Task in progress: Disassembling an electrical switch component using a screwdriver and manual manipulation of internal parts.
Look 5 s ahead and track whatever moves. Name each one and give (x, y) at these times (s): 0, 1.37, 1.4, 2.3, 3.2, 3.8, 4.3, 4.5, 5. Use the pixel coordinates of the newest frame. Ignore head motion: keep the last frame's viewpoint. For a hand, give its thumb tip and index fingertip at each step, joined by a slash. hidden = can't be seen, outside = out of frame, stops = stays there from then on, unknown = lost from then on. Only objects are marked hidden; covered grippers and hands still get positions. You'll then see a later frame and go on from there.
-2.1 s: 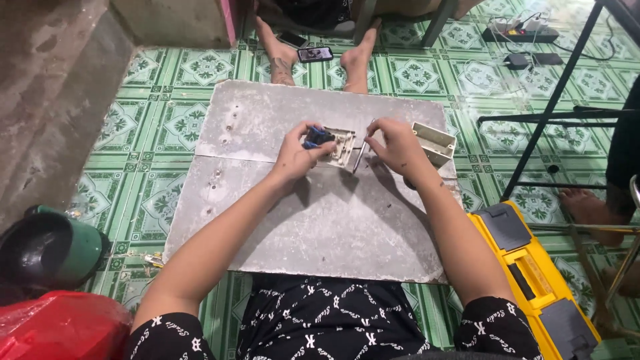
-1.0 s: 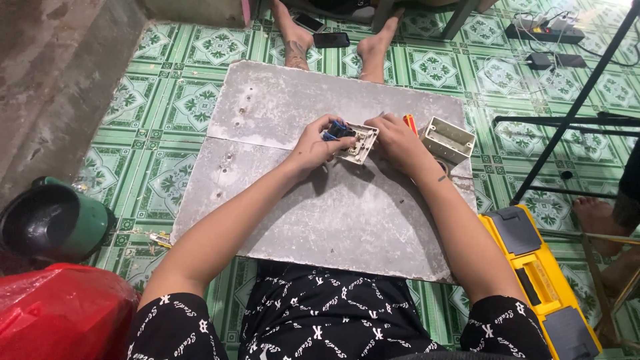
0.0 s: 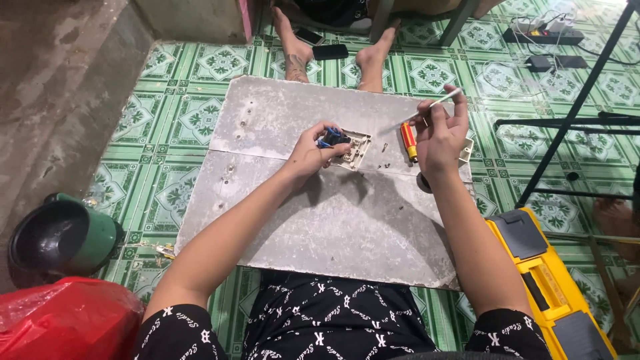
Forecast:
thin silver screwdriver: (428, 107) (414, 130) (415, 128) (407, 130) (386, 133) (391, 138) stops
right hand: (437, 104)/(448, 88) (406, 118)/(393, 130) (405, 118)/(395, 129) (406, 125)/(392, 132) (398, 136)/(384, 135) (403, 140)/(392, 137) stops

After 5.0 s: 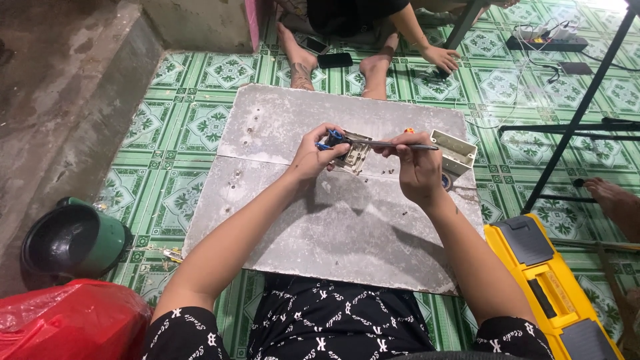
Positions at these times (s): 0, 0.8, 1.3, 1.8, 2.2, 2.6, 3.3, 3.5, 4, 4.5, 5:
right hand: (403, 147)/(394, 145) (408, 139)/(399, 138) (404, 138)/(399, 139) (398, 138)/(395, 140) (398, 135)/(397, 133) (394, 137)/(400, 135) (390, 145)/(388, 141) (391, 146)/(387, 144) (390, 147)/(389, 145) (384, 147)/(382, 146) (385, 149)/(388, 147)

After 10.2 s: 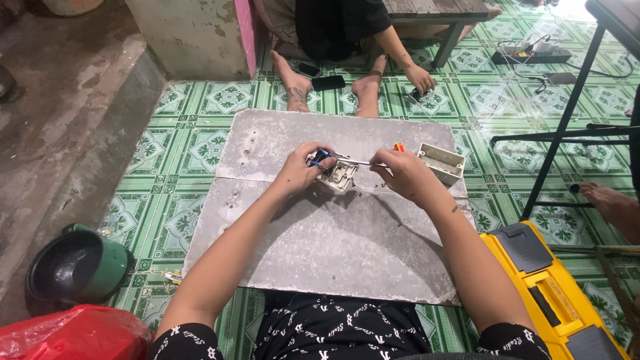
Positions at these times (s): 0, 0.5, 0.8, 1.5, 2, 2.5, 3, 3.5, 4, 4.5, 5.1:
right hand: (374, 168)/(376, 166) (375, 169)/(375, 167) (379, 171)/(375, 169) (371, 173)/(372, 176) (372, 171)/(371, 169) (370, 178)/(374, 174) (371, 172)/(371, 169) (373, 174)/(370, 166) (369, 173)/(368, 171) (368, 174)/(367, 168) (368, 176)/(367, 175)

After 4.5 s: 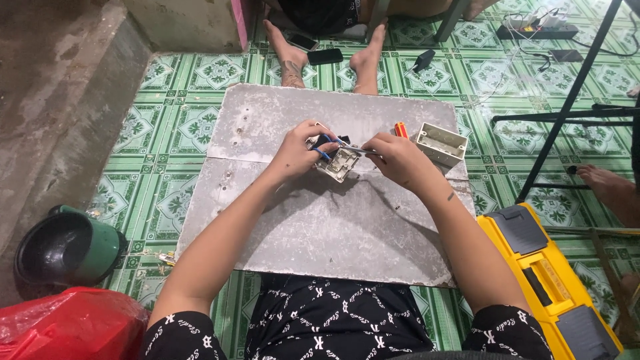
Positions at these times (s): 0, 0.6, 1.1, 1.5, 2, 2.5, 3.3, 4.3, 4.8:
right hand: (368, 155)/(366, 149) (367, 158)/(366, 156) (365, 162)/(357, 149) (367, 155)/(357, 150) (370, 158)/(361, 152) (370, 159)/(366, 157) (365, 161)/(362, 156) (365, 165)/(361, 166) (363, 164)/(362, 156)

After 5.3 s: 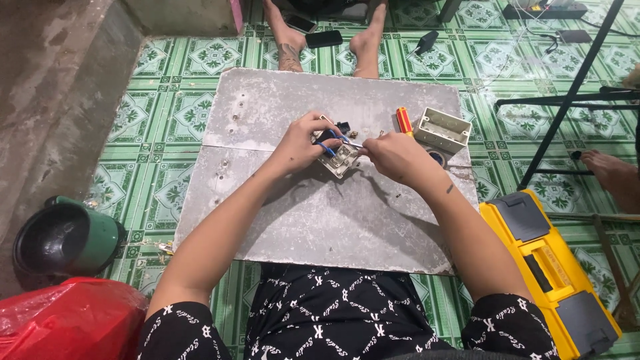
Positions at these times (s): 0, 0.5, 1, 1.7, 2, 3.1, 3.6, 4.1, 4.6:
white switch plate with black module and blue wires: (335, 151) (334, 146) (339, 150) (344, 158) (348, 164) (347, 185) (349, 179) (348, 177) (347, 174)
thin silver screwdriver: (358, 146) (391, 121) (389, 136) (381, 133) stops
left hand: (339, 144)/(340, 135) (336, 142)/(336, 131) (343, 149)/(342, 135) (347, 153)/(348, 132) (348, 158)/(349, 139) (349, 180)/(356, 161) (351, 174)/(358, 154) (349, 174)/(358, 151) (344, 174)/(354, 148)
right hand: (367, 153)/(374, 153) (391, 130)/(396, 138) (385, 135)/(388, 133) (378, 133)/(378, 126) (370, 129)/(362, 123) (350, 190)/(344, 182) (350, 179)/(351, 174) (352, 174)/(352, 170) (350, 170)/(347, 169)

